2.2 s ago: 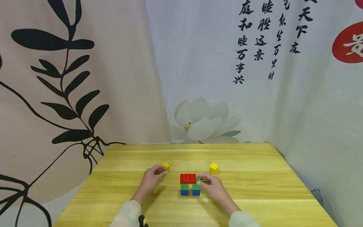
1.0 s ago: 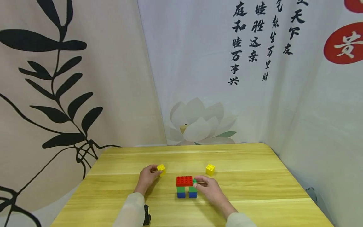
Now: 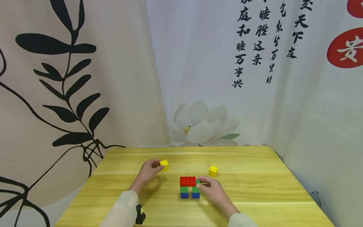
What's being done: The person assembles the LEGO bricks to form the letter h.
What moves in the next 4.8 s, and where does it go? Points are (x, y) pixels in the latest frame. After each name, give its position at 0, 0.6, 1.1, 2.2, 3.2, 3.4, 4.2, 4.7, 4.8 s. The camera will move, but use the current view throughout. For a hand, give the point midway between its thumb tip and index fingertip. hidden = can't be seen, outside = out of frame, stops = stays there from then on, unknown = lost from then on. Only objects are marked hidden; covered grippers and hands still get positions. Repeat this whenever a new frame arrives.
yellow square LEGO brick: (164, 165) (170, 167) (176, 168) (184, 176) stops
left hand: (160, 165) (165, 166) (172, 168) (180, 174) stops
right hand: (193, 182) (193, 182) (193, 182) (193, 181) (193, 181) (193, 181) (203, 171) (214, 167) (216, 167)

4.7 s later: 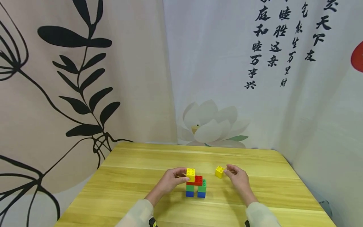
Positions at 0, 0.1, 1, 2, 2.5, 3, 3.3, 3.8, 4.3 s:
yellow square LEGO brick: (220, 172) (220, 172) (220, 172) (213, 163) (205, 159) (196, 163) (191, 166) stops
right hand: (222, 168) (224, 168) (219, 171) (211, 161) (203, 158) (193, 161) (189, 164) (188, 165) (187, 167)

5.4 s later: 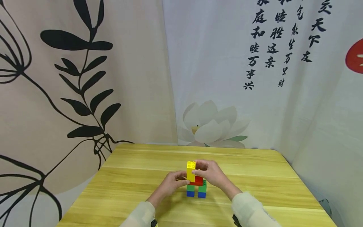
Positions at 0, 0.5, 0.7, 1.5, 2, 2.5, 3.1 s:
red, green and blue LEGO arch: (196, 187) (196, 187) (196, 187) (196, 187) (197, 188) (196, 191) (196, 195)
right hand: (188, 168) (190, 167) (196, 168) (201, 183) (200, 182) (200, 187) (199, 190)

